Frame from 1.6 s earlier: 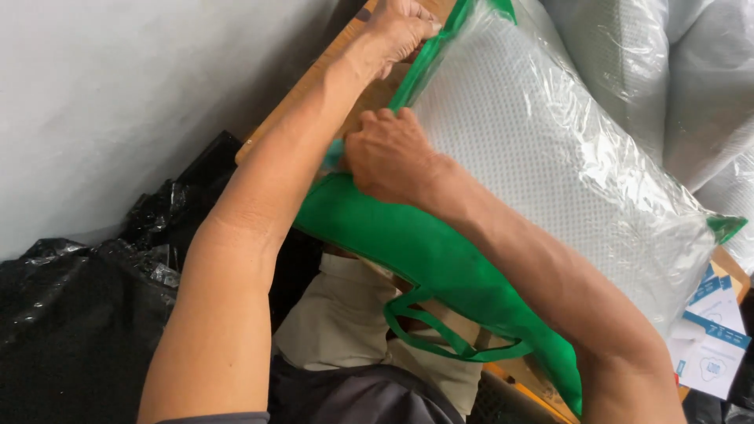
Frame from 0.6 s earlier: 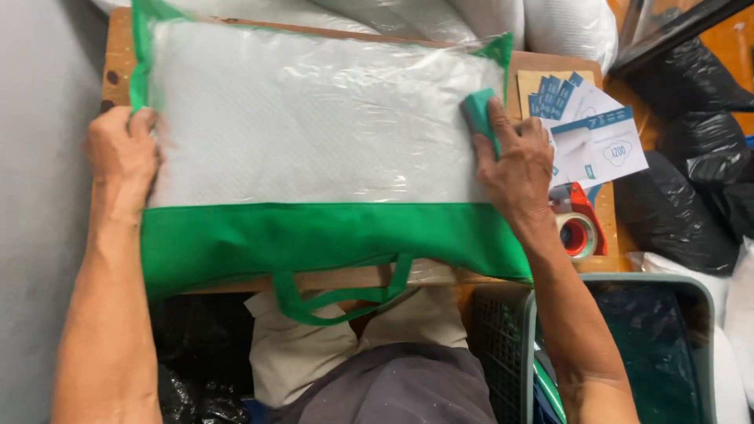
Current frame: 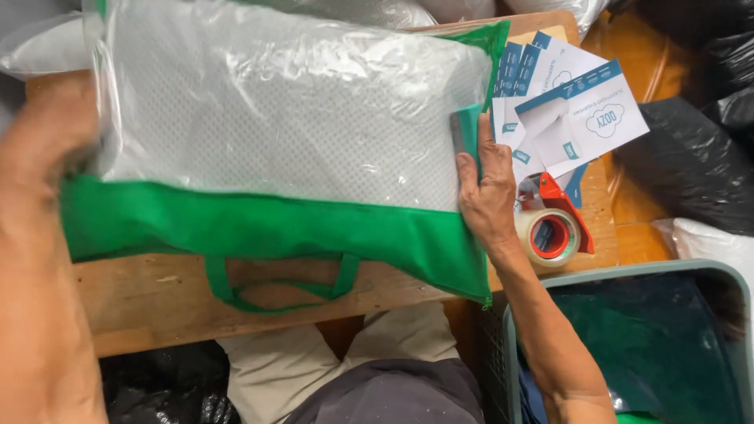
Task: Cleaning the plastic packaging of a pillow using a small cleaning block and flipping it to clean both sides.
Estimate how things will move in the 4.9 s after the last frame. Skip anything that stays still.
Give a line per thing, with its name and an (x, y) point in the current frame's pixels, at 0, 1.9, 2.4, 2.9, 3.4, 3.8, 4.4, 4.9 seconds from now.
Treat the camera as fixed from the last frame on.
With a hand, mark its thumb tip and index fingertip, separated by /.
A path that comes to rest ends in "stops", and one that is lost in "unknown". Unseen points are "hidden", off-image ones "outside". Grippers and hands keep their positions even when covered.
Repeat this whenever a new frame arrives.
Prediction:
pillow in green and clear plastic bag: (289, 135) hidden hidden (231, 243) stops
small teal cleaning block: (468, 137) (425, 127) (432, 395) (441, 249) (135, 133) (423, 10) outside (443, 118)
right hand: (463, 157)/(486, 118) (428, 146)/(434, 112) (445, 391)/(432, 363) (437, 256)/(451, 208) (141, 130)/(152, 105) (429, 55)/(444, 29) outside (391, 118)/(409, 122)

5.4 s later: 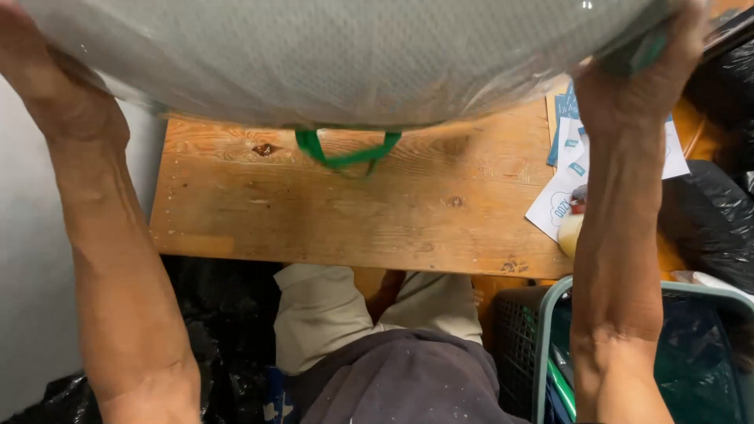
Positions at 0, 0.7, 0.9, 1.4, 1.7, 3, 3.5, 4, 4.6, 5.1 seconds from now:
pillow in green and clear plastic bag: (353, 47) (365, 153) stops
small teal cleaning block: (636, 52) (639, 225) (473, 248) (521, 226) (563, 244) (375, 177) (538, 158) (515, 204) (524, 226) (418, 246)
left hand: (33, 17)/outside (205, 272)/(146, 240) (212, 290)/(127, 257) (340, 222)/(315, 174) (351, 217)/(317, 171) (350, 175)/(327, 139) stops
right hand: (654, 0)/outside (593, 218)/(611, 214) (451, 259)/(503, 237) (485, 230)/(499, 212) (536, 241)/(585, 228) (384, 184)/(376, 157) (523, 164)/(546, 138) (489, 215)/(503, 189) (493, 231)/(510, 212) (402, 260)/(409, 247)

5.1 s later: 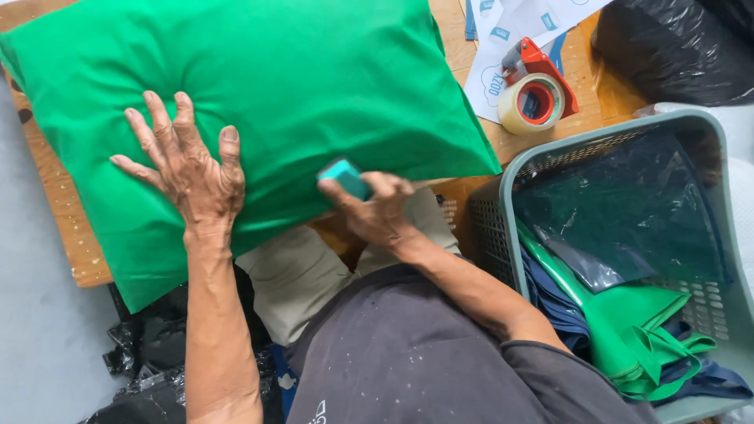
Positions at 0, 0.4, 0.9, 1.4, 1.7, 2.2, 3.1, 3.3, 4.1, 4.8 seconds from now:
small teal cleaning block: (345, 180) (514, 151) (212, 60) outside (180, 39) outside outside outside outside hidden
left hand: (229, 127)/(182, 92) (229, 124)/(175, 92) (219, 100)/(172, 57) (227, 103)/(178, 60) (227, 106)/(178, 70) (226, 92)/(180, 61) (265, 57)/(174, 19) (268, 63)/(174, 25) stops
right hand: (337, 201)/(334, 185) (493, 155)/(533, 132) (235, 79)/(199, 43) (407, 1)/outside (198, 58)/(165, 17) outside outside outside outside outside

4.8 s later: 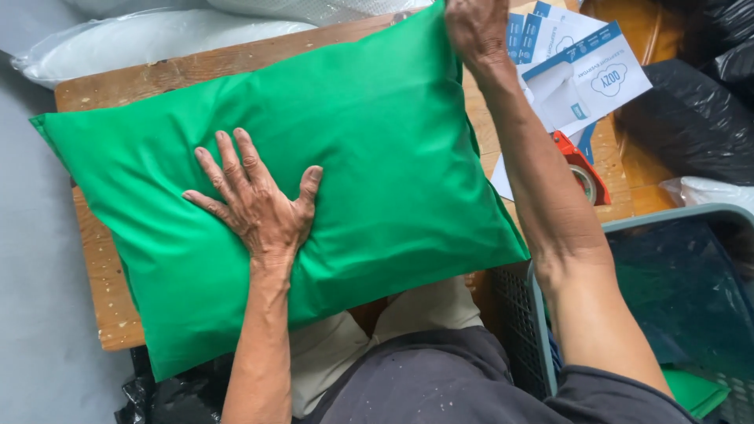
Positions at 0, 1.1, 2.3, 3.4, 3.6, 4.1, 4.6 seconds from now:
small teal cleaning block: hidden (457, 41) (493, 160) (462, 230) (318, 263) (559, 249) (506, 119)
left hand: (317, 166)/(237, 132) (315, 161)/(245, 122) (316, 163)/(246, 125) (311, 159)/(243, 126) (307, 159)/(242, 125) (317, 151)/(246, 114) unknown
right hand: (445, 4)/outside (453, 64)/(465, 24) (482, 177)/(492, 139) (438, 249)/(480, 227) (341, 268)/(351, 251) (539, 249)/(601, 232) (496, 123)/(526, 90)

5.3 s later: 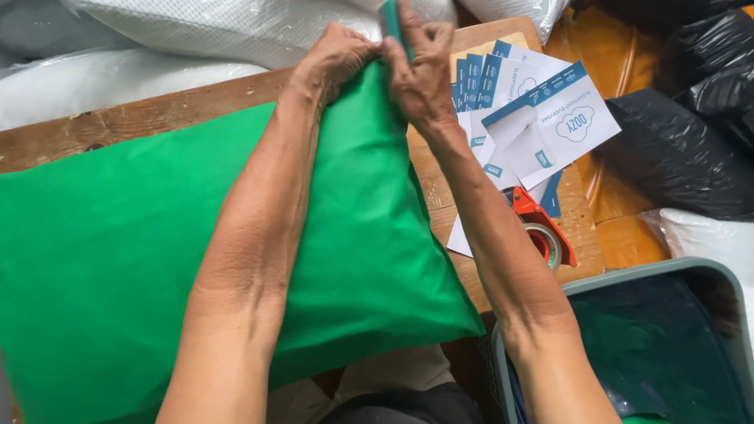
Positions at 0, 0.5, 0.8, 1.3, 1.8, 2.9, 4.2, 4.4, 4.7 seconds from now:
pillow in green and clear plastic bag: (224, 253) (227, 248) (231, 241) (235, 245) (241, 242) (241, 245) (222, 264) stops
small teal cleaning block: (392, 24) (469, 148) (460, 143) (412, 155) (408, 141) (449, 249) (427, 242) (416, 165) (143, 94)
left hand: (389, 52)/(368, 59) (405, 57)/(379, 40) (404, 103)/(415, 101) (397, 105)/(400, 107) (401, 104)/(404, 105) (424, 187)/(424, 190) (463, 141)/(437, 135) (337, 189)/(291, 129) (324, 289)/(233, 210)
right hand: (397, 39)/outside (460, 142)/(466, 114) (457, 137)/(479, 109) (413, 168)/(427, 129) (412, 167)/(424, 127) (445, 263)/(455, 225) (421, 259)/(446, 237) (413, 173)/(423, 147) (166, 119)/(160, 87)

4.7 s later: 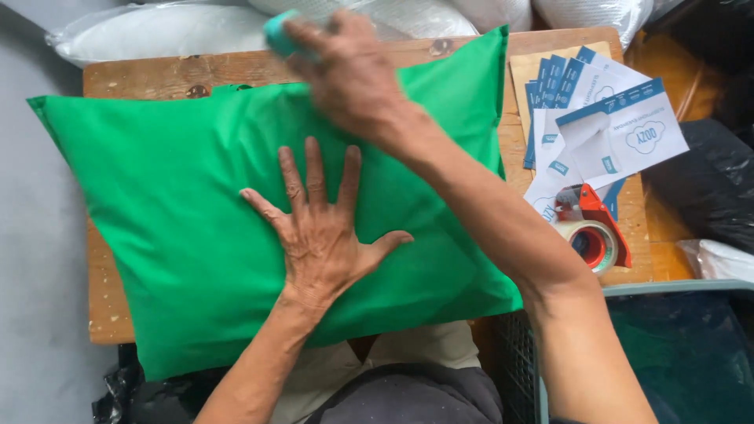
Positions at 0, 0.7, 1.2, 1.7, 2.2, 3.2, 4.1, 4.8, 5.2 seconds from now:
small teal cleaning block: (289, 35) (371, 153) (338, 159) (117, 188) (105, 156) (293, 98) hidden hidden (55, 98)
left hand: (412, 238)/(351, 150) (380, 197)/(335, 121) (351, 180)/(326, 131) (124, 191)/(92, 175) (129, 170)/(81, 157) (293, 122)/(270, 82) (209, 75)/(207, 61) (147, 86)/(134, 72) (70, 109)/(62, 97)
right hand: (303, 61)/(303, 32) (377, 156)/(389, 75) (376, 118)/(366, 90) (352, 132)/(342, 105) (370, 128)/(360, 103) (381, 130)/(362, 116) stops

